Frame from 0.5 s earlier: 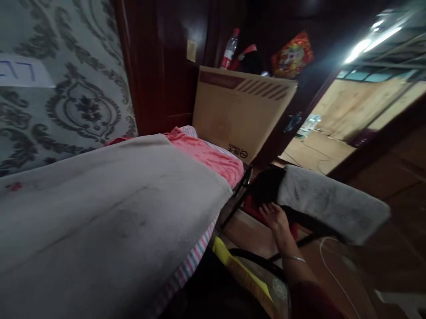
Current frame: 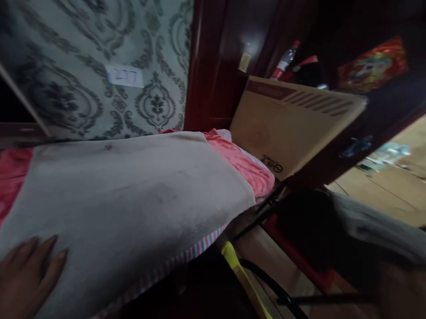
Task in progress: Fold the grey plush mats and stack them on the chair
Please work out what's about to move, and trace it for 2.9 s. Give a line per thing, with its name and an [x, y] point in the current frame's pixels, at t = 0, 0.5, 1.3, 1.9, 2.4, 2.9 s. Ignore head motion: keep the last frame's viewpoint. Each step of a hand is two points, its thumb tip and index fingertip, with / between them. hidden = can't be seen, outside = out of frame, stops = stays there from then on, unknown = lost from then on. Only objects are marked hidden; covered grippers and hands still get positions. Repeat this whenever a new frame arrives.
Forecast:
grey plush mat: [321, 172] [261, 107] [171, 205] [165, 205] [146, 227] [151, 222]

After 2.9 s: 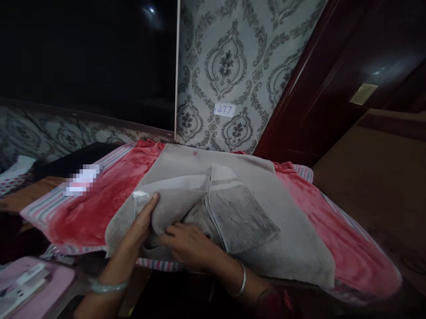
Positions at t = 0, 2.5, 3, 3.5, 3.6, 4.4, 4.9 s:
grey plush mat: [208, 211] hidden [221, 189] [258, 58] [243, 97] [218, 195] [204, 205]

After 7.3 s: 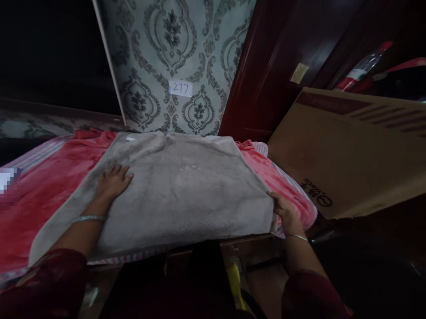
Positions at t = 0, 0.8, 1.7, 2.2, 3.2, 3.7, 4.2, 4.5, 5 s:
grey plush mat: [180, 186] [188, 192] [181, 187] [183, 189] [182, 189] [182, 189] [179, 189] [178, 189] [177, 184]
left hand: [131, 174]/[127, 168] [131, 178]/[127, 171] [124, 154]/[118, 154] [114, 149]/[110, 148] [93, 175]/[92, 177] [82, 188]/[79, 191] unknown

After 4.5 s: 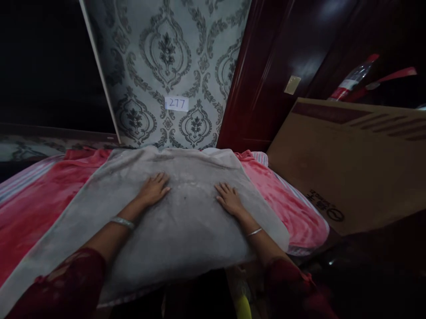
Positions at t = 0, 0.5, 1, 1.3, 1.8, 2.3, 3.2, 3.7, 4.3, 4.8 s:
grey plush mat: [176, 208] [175, 202] [174, 200] [180, 189] [179, 198] [174, 202] [176, 201] [180, 198] [181, 196] [182, 194]
left hand: [166, 189]/[167, 179] [184, 172]/[186, 168] [188, 175]/[189, 169] [188, 174]/[189, 168] [188, 174]/[189, 168] [189, 176]/[190, 169] [188, 176]/[190, 169] [190, 177]/[186, 170] unknown
right hand: [218, 196]/[216, 186] [238, 166]/[237, 162] [224, 152]/[225, 149] [218, 167]/[213, 163] [230, 153]/[233, 153] [227, 154]/[230, 151] [232, 147]/[234, 145] [196, 170]/[196, 164] stops

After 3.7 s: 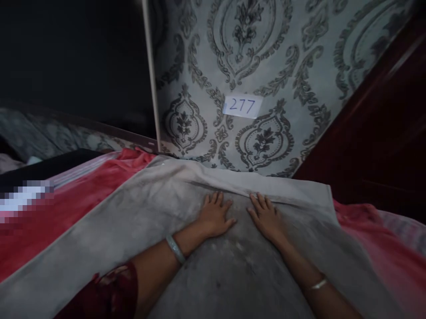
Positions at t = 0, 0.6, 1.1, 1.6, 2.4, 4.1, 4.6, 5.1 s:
grey plush mat: [213, 248] [216, 242] [218, 237] [216, 239] [214, 238] [213, 239] [214, 229] [210, 225]
right hand: [249, 207]/[249, 196] [249, 208]/[250, 196] [251, 208]/[252, 197] [251, 207]/[250, 198] [250, 207]/[248, 197] [283, 208]/[283, 198] [299, 215]/[297, 203] [331, 216]/[332, 215]

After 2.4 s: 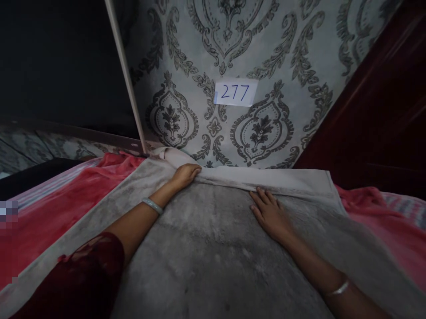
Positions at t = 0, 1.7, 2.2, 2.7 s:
grey plush mat: [216, 244] [215, 245] [216, 233] [210, 228]
left hand: [200, 171]/[203, 168] [196, 176]/[193, 170] [184, 169]/[183, 161] [187, 168]/[184, 165]
right hand: [252, 205]/[249, 193] [287, 203]/[285, 191] [304, 208]/[300, 195] [337, 205]/[337, 204]

